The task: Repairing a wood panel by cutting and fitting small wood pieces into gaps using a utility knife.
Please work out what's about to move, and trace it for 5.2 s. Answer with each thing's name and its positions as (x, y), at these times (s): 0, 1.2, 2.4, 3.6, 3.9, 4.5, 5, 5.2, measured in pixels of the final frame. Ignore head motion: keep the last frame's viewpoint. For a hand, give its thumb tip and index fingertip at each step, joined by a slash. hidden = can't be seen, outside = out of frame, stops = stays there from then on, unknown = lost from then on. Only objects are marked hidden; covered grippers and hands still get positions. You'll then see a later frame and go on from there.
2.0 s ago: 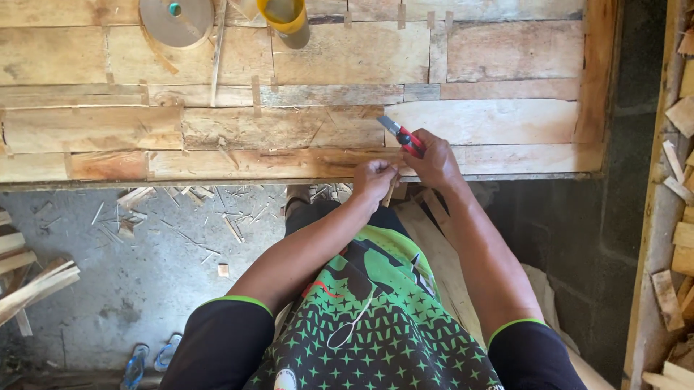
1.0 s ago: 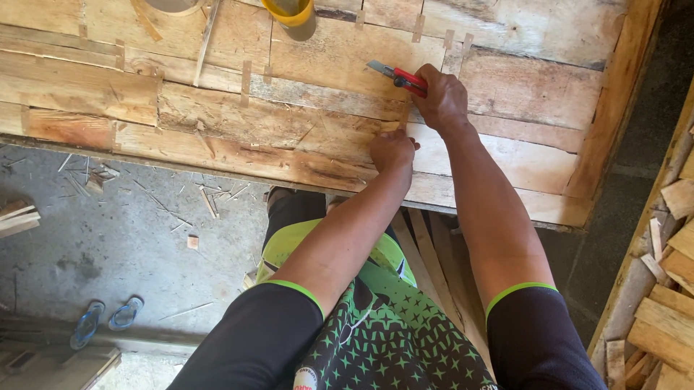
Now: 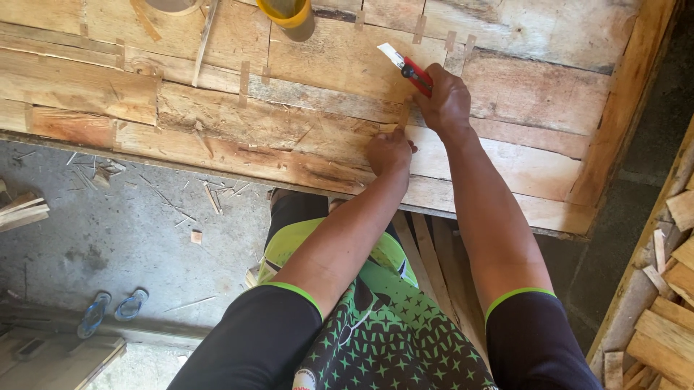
red utility knife: (409, 69) (435, 123) (424, 126) (432, 131) (466, 128) (461, 125) (447, 95) (439, 91)
small brown paper tape piece: hidden hidden hidden hidden (421, 139) (436, 143) (432, 128) (431, 123)
left hand: (399, 128)/(407, 140) (398, 136)/(401, 138) (402, 134)/(404, 135) (397, 133)/(399, 132) (419, 140)/(420, 141) (434, 147)/(437, 145) (426, 132)/(429, 135) (425, 127)/(428, 131)
right hand: (410, 98)/(426, 85) (443, 133)/(440, 116) (440, 129)/(434, 120) (449, 134)/(440, 122) (446, 141)/(452, 124) (440, 143)/(446, 129) (438, 113)/(448, 105) (436, 108)/(445, 99)

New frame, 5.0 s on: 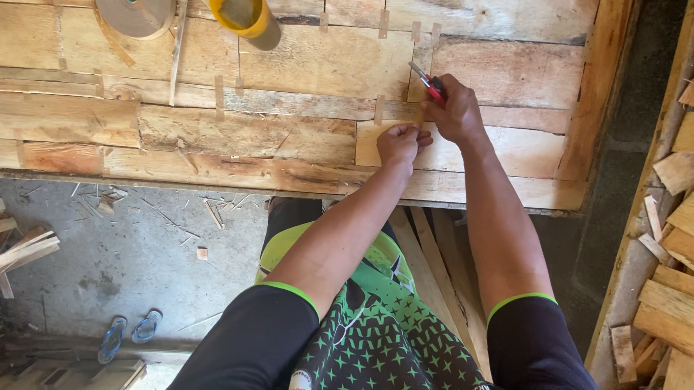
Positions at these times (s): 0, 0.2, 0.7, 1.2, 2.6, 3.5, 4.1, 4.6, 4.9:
red utility knife: (432, 85) (423, 81) (423, 81) (422, 81) (424, 96) (214, 229) (207, 230) stops
left hand: (417, 124)/(420, 127) (415, 119)/(419, 122) (402, 140)/(401, 136) (405, 153)/(415, 140) (407, 145)/(403, 131) (220, 224)/(227, 219) (208, 224)/(216, 219) stops
right hand: (423, 104)/(433, 96) (421, 99)/(430, 89) (422, 99)/(431, 88) (422, 99)/(432, 87) (421, 107)/(421, 95) (453, 49)/(443, 47) (449, 43)/(433, 47) (456, 38)/(440, 44) (505, 44)/(482, 46)

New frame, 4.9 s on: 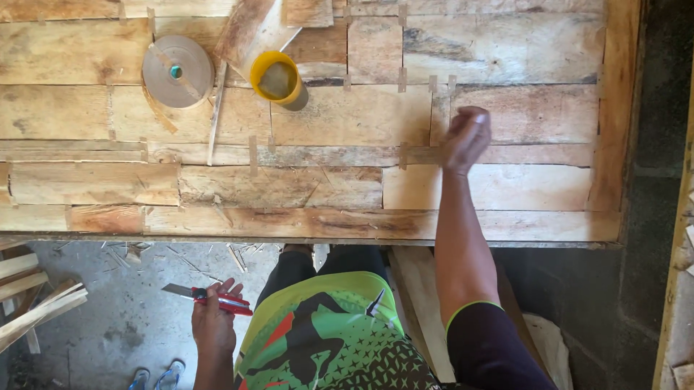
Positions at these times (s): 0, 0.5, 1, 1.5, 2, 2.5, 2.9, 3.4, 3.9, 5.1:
red utility knife: (206, 297) (208, 290) (216, 288) (192, 288) (167, 293) (158, 245) (147, 177) (118, 168) (128, 218) (141, 219)
bunch of wood veneer offcuts: (266, 26) (266, 26) (266, 26) (266, 26) (266, 26) (270, 42) (267, 47) (268, 26) (219, 3) outside
long thin wood strip: (216, 113) (216, 113) (216, 113) (216, 113) (216, 113) (216, 113) (197, 126) (182, 135) (178, 153) (198, 174)
left hand: (209, 290)/(218, 284) (211, 285)/(221, 278) (221, 281)/(230, 279) (201, 281)/(215, 286) (177, 284)/(186, 286) (177, 249)/(179, 252) (166, 177)/(162, 183) (136, 167)/(140, 168) (136, 204)/(134, 206) (150, 208)/(145, 207)
right hand: (482, 112)/(461, 113) (476, 108)/(452, 111) (439, 110)/(418, 114) (372, 52)/(378, 48) (347, 11)/(356, 6) (324, 45)/(338, 36) (320, 48)/(336, 33) (334, 20)/(338, 8) outside outside

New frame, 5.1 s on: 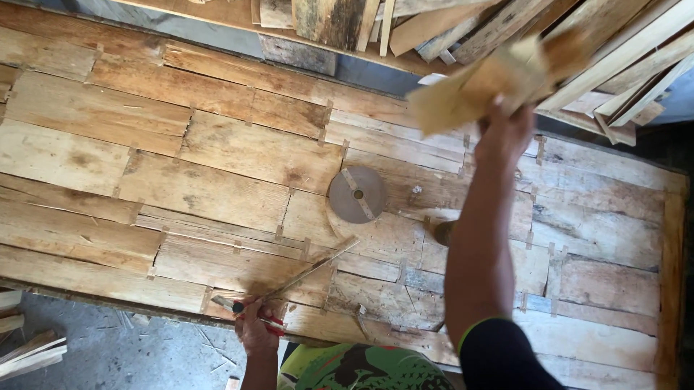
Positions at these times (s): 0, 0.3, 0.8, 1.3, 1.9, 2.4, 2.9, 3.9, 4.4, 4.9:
red utility knife: (246, 312) (248, 314) (245, 311) (243, 313) (245, 320) (301, 361) outside outside outside outside
bunch of wood veneer offcuts: (493, 81) (523, 22) (504, 40) (492, 43) (521, 59) hidden hidden hidden hidden hidden
long thin wood strip: (307, 272) (307, 273) (306, 272) (303, 272) (314, 284) (381, 356) outside outside hidden hidden
left hand: (260, 300)/(254, 298) (260, 302)/(257, 300) (258, 301)/(252, 297) (256, 302)/(251, 299) (260, 309)/(256, 303) (315, 359)/(310, 341) (354, 384)/(350, 367) outside outside outside/(448, 382)
right hand: (496, 96)/(512, 86) (533, 29)/(551, 11) (503, 54)/(514, 37) (487, 68)/(506, 58) (396, 201)/(389, 195) (419, 377)/(407, 366) outside outside unknown

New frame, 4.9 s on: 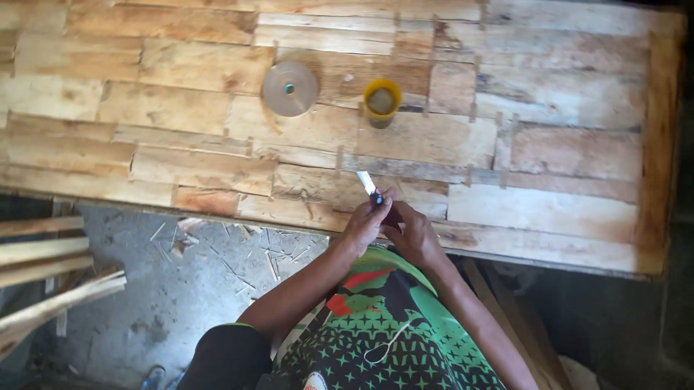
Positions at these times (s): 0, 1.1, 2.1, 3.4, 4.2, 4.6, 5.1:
red utility knife: (376, 199) (283, 145) (244, 119) (141, 63) (203, 92) (272, 117) (186, 101)
longer brown paper tape strip: hidden (281, 76) (284, 73) (299, 99) (297, 111) (281, 117) (311, 135)
left hand: (386, 198)/(393, 191) (276, 80)/(280, 76) (280, 81)/(283, 67) (296, 118)/(299, 104) (299, 126)/(303, 103) (286, 115)/(269, 110) (308, 141)/(307, 112)
right hand: (384, 226)/(387, 209) (363, 197)/(371, 182) (346, 179)/(353, 166) (314, 126)/(312, 115) (327, 141)/(328, 136) (351, 154)/(355, 147) (325, 150)/(311, 148)

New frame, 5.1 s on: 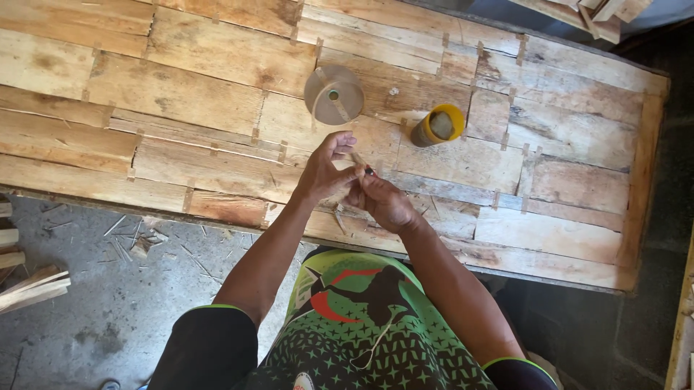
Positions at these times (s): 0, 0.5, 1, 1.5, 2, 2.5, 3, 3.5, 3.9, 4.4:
red utility knife: (367, 173) (463, 240) stops
longer brown paper tape strip: (357, 160) (414, 191) (439, 106) (441, 129) (458, 94) (428, 123) (452, 134) (440, 127) (415, 116) (420, 104)
left hand: (361, 171)/(349, 133) (406, 191)/(404, 150) (433, 128)/(410, 119) (438, 129)/(400, 129) (419, 118)/(396, 126) (434, 126)/(391, 131) (430, 107)/(410, 105) (425, 119)/(408, 102) (415, 119)/(397, 106) (403, 106)/(386, 97)
right hand: (370, 178)/(353, 173) (427, 201)/(421, 198) (460, 127)/(469, 110) (448, 138)/(463, 122) (473, 118)/(490, 106) (445, 139)/(460, 125) (472, 134)/(489, 117) (466, 132)/(481, 111) (427, 161)/(429, 123) (445, 157)/(467, 116)

